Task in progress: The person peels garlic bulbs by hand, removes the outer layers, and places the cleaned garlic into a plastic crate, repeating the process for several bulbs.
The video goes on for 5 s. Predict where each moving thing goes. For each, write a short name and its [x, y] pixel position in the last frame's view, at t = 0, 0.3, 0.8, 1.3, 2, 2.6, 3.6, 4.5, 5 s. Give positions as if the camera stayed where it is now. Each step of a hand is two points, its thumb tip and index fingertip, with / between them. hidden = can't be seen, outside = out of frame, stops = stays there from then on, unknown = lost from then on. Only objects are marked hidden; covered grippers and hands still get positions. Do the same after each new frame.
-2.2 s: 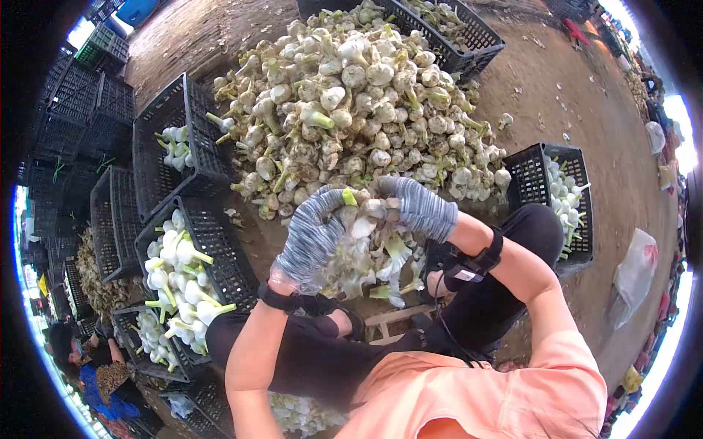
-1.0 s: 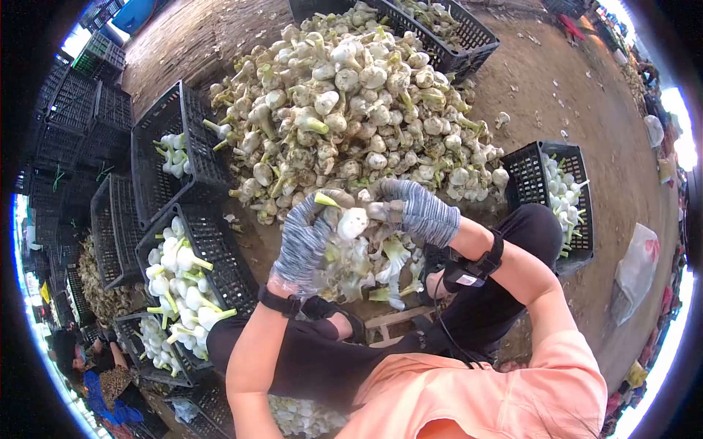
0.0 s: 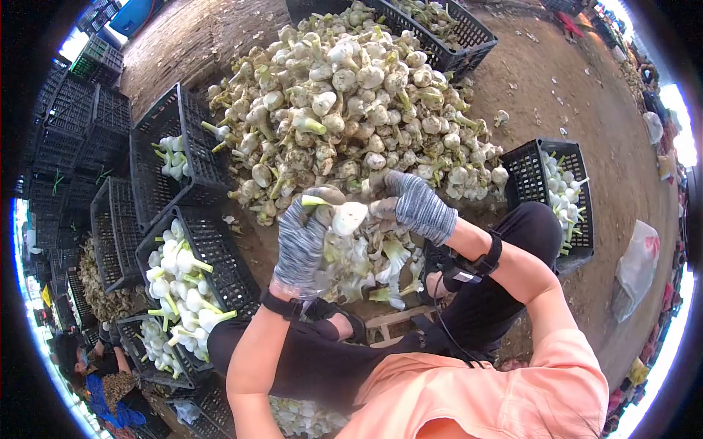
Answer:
garlic bulb with green stem: [348, 217] [325, 203] [326, 203] [335, 200] [331, 211] hidden hidden hidden hidden
left hand: [334, 207]/[336, 196] [309, 203]/[316, 188] [310, 211]/[324, 202] [313, 198]/[326, 201] [308, 207]/[318, 208] [207, 175]/[224, 167] [376, 246]/[362, 200] [353, 237]/[364, 204] [347, 231]/[360, 211]
right hand: [373, 212]/[367, 199] [394, 245]/[380, 239] [346, 205]/[351, 190] [351, 206]/[359, 180] [358, 216]/[364, 196] [426, 225]/[426, 214] [371, 197]/[365, 192] [373, 207]/[368, 193] [366, 200]/[372, 186]

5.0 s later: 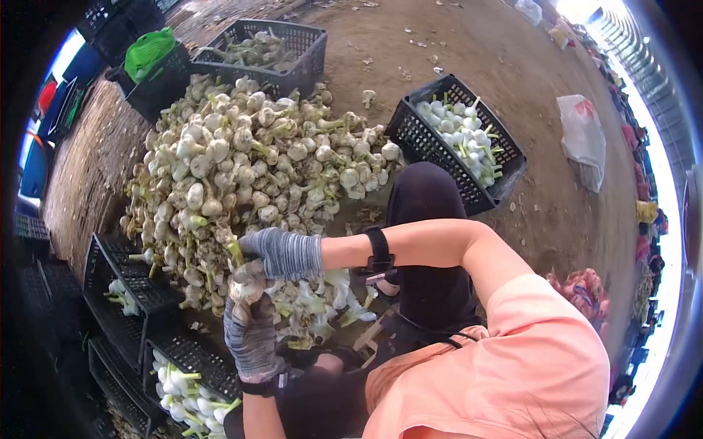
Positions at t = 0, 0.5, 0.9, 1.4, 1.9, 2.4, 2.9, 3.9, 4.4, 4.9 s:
garlic bulb with green stem: [245, 285] [241, 279] [235, 292] [238, 290] [237, 282] [228, 282] [218, 288] [111, 327] [107, 309] [105, 294]
left hand: [236, 308]/[245, 282] [257, 295]/[233, 270] [212, 291]/[230, 277] [229, 292]/[219, 276] [216, 295]/[227, 269] [221, 289]/[219, 274] [211, 302]/[214, 282] [107, 317]/[106, 314] [130, 294]/[125, 292] [96, 285]/[99, 287]
right hand: [239, 274]/[243, 257] [241, 272]/[245, 267] [253, 290]/[247, 273] [256, 275]/[243, 264] [253, 273]/[242, 267] [261, 287]/[242, 287] [276, 300]/[260, 299] [244, 276]/[244, 268] [257, 264]/[251, 250] [240, 261]/[240, 252]

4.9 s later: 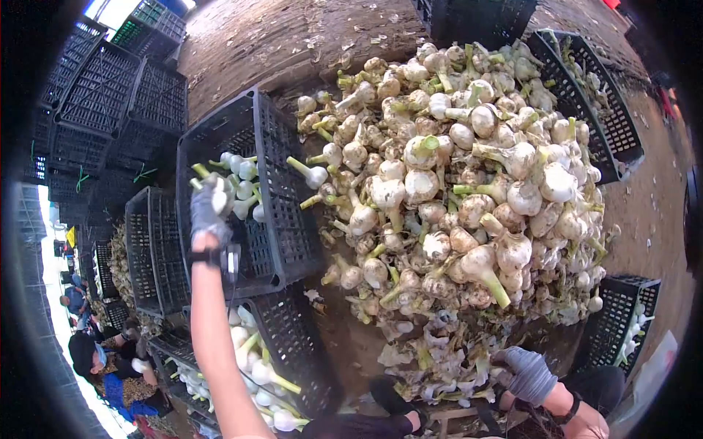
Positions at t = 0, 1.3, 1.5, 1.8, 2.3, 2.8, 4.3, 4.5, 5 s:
garlic bulb with long green stem: hidden hidden hidden [573, 385] outside outside outside outside outside
left hand: [213, 176]/[214, 178] [523, 340]/[538, 318] [502, 269]/[527, 258] [566, 397]/[586, 381] outside outside outside outside/[507, 426] outside/[517, 425]
right hand: [497, 374]/[498, 358] [634, 339]/[643, 331] [638, 349]/[637, 349] [584, 382]/[576, 371] outside/[551, 427] outside/[553, 426] outside [531, 432]/[528, 425] [551, 435]/[547, 428]

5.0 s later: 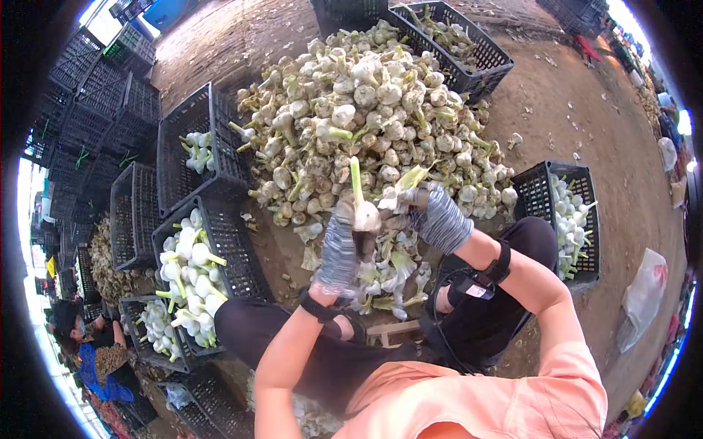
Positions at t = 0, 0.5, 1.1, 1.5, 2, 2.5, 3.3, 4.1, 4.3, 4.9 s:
garlic bulb with long green stem: [366, 217] [354, 205] [374, 218] [380, 218] [382, 217] [382, 212] [359, 213] hidden hidden hidden
left hand: [347, 205]/[365, 203] [347, 208]/[346, 190] [371, 228]/[363, 197] [379, 226]/[373, 200] [388, 230]/[372, 201] [370, 222]/[372, 196] [339, 211]/[352, 201] [394, 247]/[394, 239] [389, 245]/[386, 228] [414, 254]/[395, 216]
right hand: [400, 196]/[392, 192] [405, 245]/[400, 222] [413, 187]/[410, 175] [393, 207]/[397, 196] [397, 219]/[398, 199] [409, 208]/[403, 201] [398, 243]/[394, 223] [463, 176]/[466, 176] [444, 178]/[454, 175] [411, 226]/[408, 220]

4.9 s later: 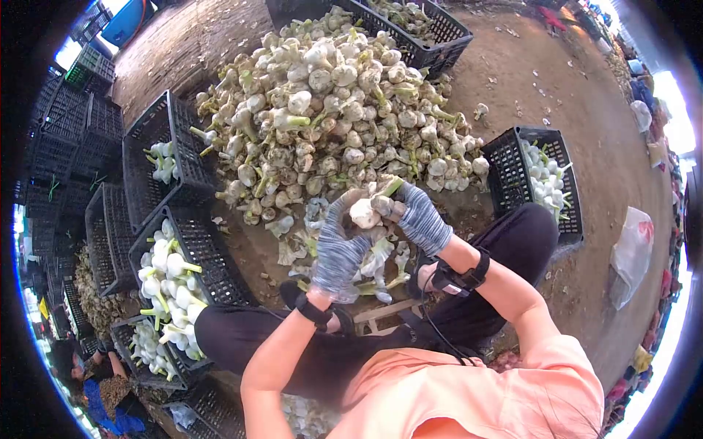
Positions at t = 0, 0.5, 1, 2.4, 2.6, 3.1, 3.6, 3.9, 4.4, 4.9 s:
garlic bulb with green stem: [366, 213] [361, 214] [354, 234] [340, 199] [341, 198] [349, 208] [356, 208] [359, 211] [366, 215] [366, 210]
left hand: [384, 231]/[359, 194] [365, 229]/[360, 199] [334, 197]/[366, 217] [327, 204]/[329, 191] [326, 202]/[325, 197] [343, 209]/[335, 207] [350, 213]/[342, 211] [354, 214]/[346, 211] [360, 220]/[351, 214] [363, 223]/[350, 214]
right hand: [376, 202]/[374, 197] [382, 207]/[378, 198] [372, 239]/[370, 229] [389, 254]/[371, 247] [385, 217]/[378, 201] [383, 198]/[380, 186] [384, 202]/[383, 190] [377, 213]/[378, 198] [376, 209]/[375, 202] [384, 204]/[387, 194]

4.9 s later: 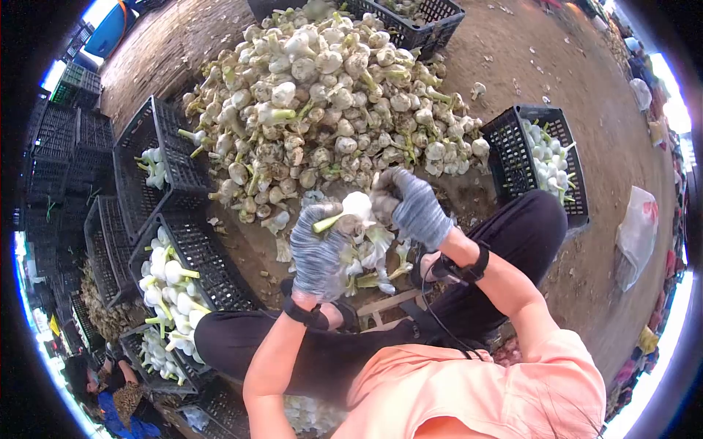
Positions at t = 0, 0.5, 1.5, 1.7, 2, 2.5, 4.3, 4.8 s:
garlic bulb with green stem: [356, 207] [406, 194] hidden hidden hidden hidden hidden hidden
small garlic bulb with stem: hidden hidden [355, 191] [353, 200] [357, 212] [360, 216] [354, 217] [338, 213]
left hand: [353, 222]/[339, 212] [383, 232]/[370, 209] [361, 221]/[343, 188] [359, 217]/[346, 190] [364, 230]/[351, 201] [343, 221]/[360, 205] [348, 217]/[349, 203] [341, 213]/[333, 198]
right hand: [377, 199]/[380, 187] [417, 181]/[405, 181] [371, 186]/[365, 178] [369, 209]/[361, 184] [370, 205]/[371, 193] [379, 202]/[373, 194] [385, 210]/[378, 199] [378, 211]/[372, 197]

